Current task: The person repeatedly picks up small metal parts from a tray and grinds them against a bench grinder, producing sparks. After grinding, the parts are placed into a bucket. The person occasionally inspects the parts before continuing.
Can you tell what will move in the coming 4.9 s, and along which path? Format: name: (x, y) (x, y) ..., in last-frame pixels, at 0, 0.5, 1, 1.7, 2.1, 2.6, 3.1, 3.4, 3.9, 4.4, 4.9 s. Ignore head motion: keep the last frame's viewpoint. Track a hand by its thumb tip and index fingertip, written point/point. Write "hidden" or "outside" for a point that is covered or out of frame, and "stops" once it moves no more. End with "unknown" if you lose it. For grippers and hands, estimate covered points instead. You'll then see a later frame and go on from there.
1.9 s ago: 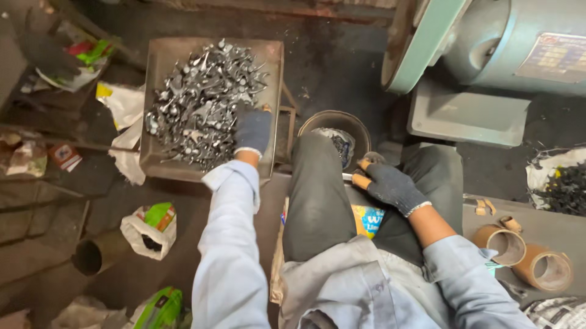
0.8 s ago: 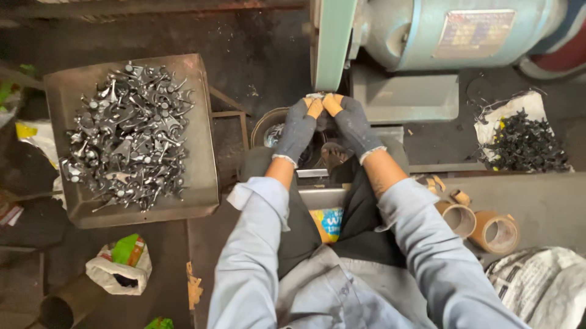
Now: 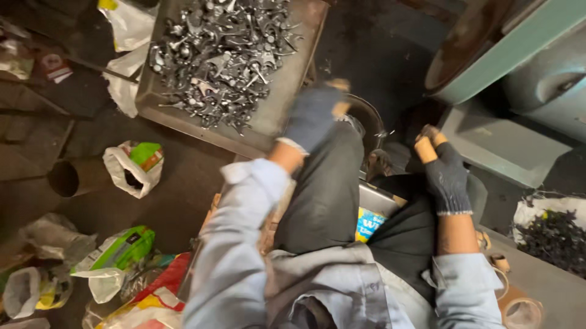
small forked metal part: hidden (331, 93) (403, 163) (424, 111) hidden hidden hidden hidden hidden hidden hidden
small forked metal part: hidden hidden hidden hidden hidden (359, 110) (416, 145) (420, 107) (427, 112) hidden hidden
left hand: (344, 107)/(338, 101) (336, 110)/(334, 93) (400, 169)/(401, 173) (418, 118)/(415, 118) (363, 109)/(357, 98) (352, 115)/(354, 105) (409, 149)/(402, 148) (419, 113)/(420, 117) (427, 117)/(431, 118) (262, 98)/(261, 93) (283, 110)/(283, 107)
right hand: (418, 143)/(422, 131) (360, 150)/(372, 130) (409, 179)/(416, 152) (434, 115)/(420, 124) (423, 136)/(433, 125) (374, 146)/(372, 139) (421, 151)/(411, 145) (432, 111)/(416, 115) (438, 119)/(427, 125) (383, 162)/(391, 147) (359, 178)/(365, 159)

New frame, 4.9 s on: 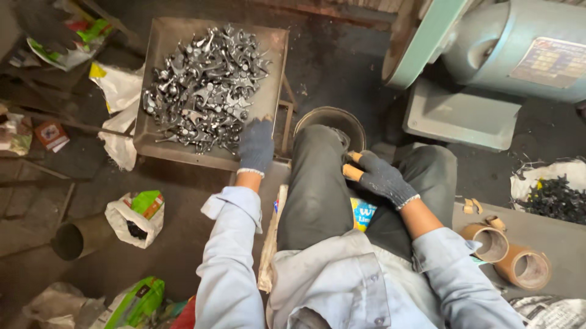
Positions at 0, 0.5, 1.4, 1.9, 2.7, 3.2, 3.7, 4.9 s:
small forked metal part: hidden (350, 140) (383, 102) (386, 113) hidden hidden hidden hidden
small forked metal part: hidden hidden hidden hidden (378, 148) (388, 101) (392, 104) hidden
left hand: (267, 127)/(267, 125) (341, 136)/(339, 126) (379, 107)/(375, 108) (370, 116)/(362, 103) (380, 165)/(370, 136) (386, 110)/(388, 114) (390, 113)/(390, 116) (377, 163)/(371, 157)
right hand: (346, 170)/(349, 155) (363, 140)/(360, 128) (391, 102)/(380, 110) (399, 116)/(410, 107) (395, 142)/(386, 135) (399, 107)/(386, 112) (403, 105)/(395, 110) (381, 144)/(372, 153)

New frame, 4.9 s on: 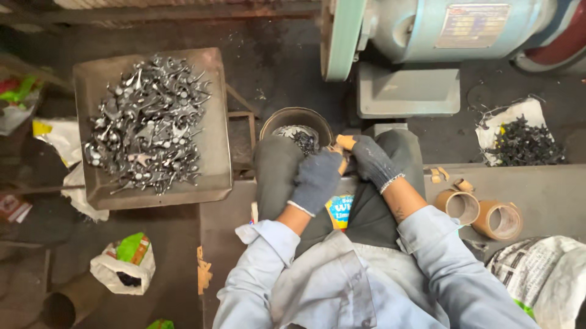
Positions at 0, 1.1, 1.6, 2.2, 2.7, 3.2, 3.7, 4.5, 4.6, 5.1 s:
small forked metal part: (337, 149) (339, 96) hidden hidden hidden hidden hidden hidden hidden hidden
small forked metal part: hidden hidden hidden (331, 144) (326, 91) (343, 88) hidden hidden hidden hidden
small forked metal part: hidden hidden hidden hidden hidden hidden hidden (335, 122) (336, 102) (340, 93)
left hand: (339, 156)/(332, 151) (331, 102)/(323, 96) (207, 121)/(205, 122) (331, 152)/(331, 146) (330, 95)/(332, 97) (345, 90)/(350, 88) (194, 112)/(193, 113) (336, 127)/(339, 131) (335, 108)/(339, 112) (340, 99)/(344, 98)
right hand: (339, 136)/(334, 146) (345, 98)/(349, 91) (303, 166)/(303, 146) (338, 148)/(335, 136) (335, 91)/(328, 102) (350, 92)/(343, 95) (313, 157)/(316, 139) (347, 129)/(340, 123) (346, 106)/(338, 113) (348, 93)/(342, 104)

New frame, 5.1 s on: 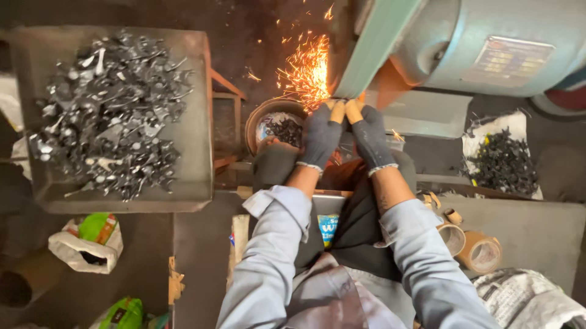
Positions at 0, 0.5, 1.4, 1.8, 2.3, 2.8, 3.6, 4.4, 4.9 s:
small forked metal part: hidden hidden (333, 132) (328, 101) (335, 107) hidden hidden hidden hidden
small forked metal part: hidden hidden hidden hidden hidden hidden (331, 146) (335, 162) (329, 97)
left hand: (340, 106)/(344, 103) (196, 104)/(197, 104) (332, 140)/(332, 143) (326, 107)/(327, 104) (326, 114)/(318, 107) (187, 86)/(181, 80) (328, 153)/(323, 143) (335, 173)/(329, 167) (333, 103)/(335, 101)
right hand: (351, 103)/(342, 112) (317, 156)/(322, 137) (342, 140)/(330, 137) (337, 105)/(330, 115) (343, 115)/(353, 100) (296, 179)/(301, 157) (346, 152)/(330, 157) (340, 174)/(333, 155) (340, 97)/(330, 105)

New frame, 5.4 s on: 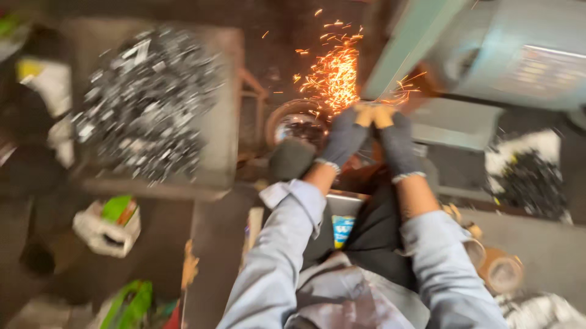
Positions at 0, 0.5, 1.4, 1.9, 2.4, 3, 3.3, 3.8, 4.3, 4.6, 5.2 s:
small forked metal part: hidden hidden (354, 150) (355, 103) (359, 116) hidden hidden hidden hidden hidden hidden
small forked metal part: hidden hidden hidden hidden hidden hidden (344, 155) (359, 106) (371, 104) hidden hidden
left hand: (370, 107)/(371, 104) (218, 105)/(218, 105) (355, 159)/(357, 156) (354, 109)/(352, 107) (340, 110)/(334, 101) (231, 97)/(229, 91) (341, 159)/(341, 148) (359, 114)/(360, 119) (371, 106)/(377, 107) (315, 120)/(311, 103) (309, 139)/(311, 130)
right hand: (378, 110)/(371, 112) (324, 168)/(329, 150) (370, 157)/(358, 142) (364, 106)/(353, 114) (373, 123)/(380, 111) (316, 180)/(320, 161) (357, 149)/(351, 138) (370, 113)/(357, 120) (379, 108)/(372, 110) (369, 127)/(372, 118) (345, 156)/(347, 134)

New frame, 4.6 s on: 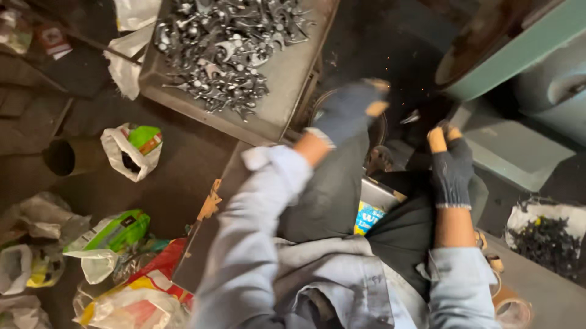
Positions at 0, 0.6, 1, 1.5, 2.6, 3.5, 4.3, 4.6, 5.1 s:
small forked metal part: hidden (384, 132) (403, 156) (424, 105) hidden hidden hidden hidden hidden
left hand: (384, 105)/(385, 88) (371, 121)/(375, 114) (407, 161)/(403, 158) (422, 108)/(422, 106) (419, 251)/(432, 244) (487, 308)/(542, 292) outside outside (466, 328)/(517, 318)
right hand: (433, 130)/(436, 123) (401, 148)/(408, 130) (418, 155)/(398, 156) (431, 109)/(417, 115) (380, 297)/(373, 250) (479, 270)/(455, 249) outside/(427, 248) outside/(438, 240) outside/(442, 249)

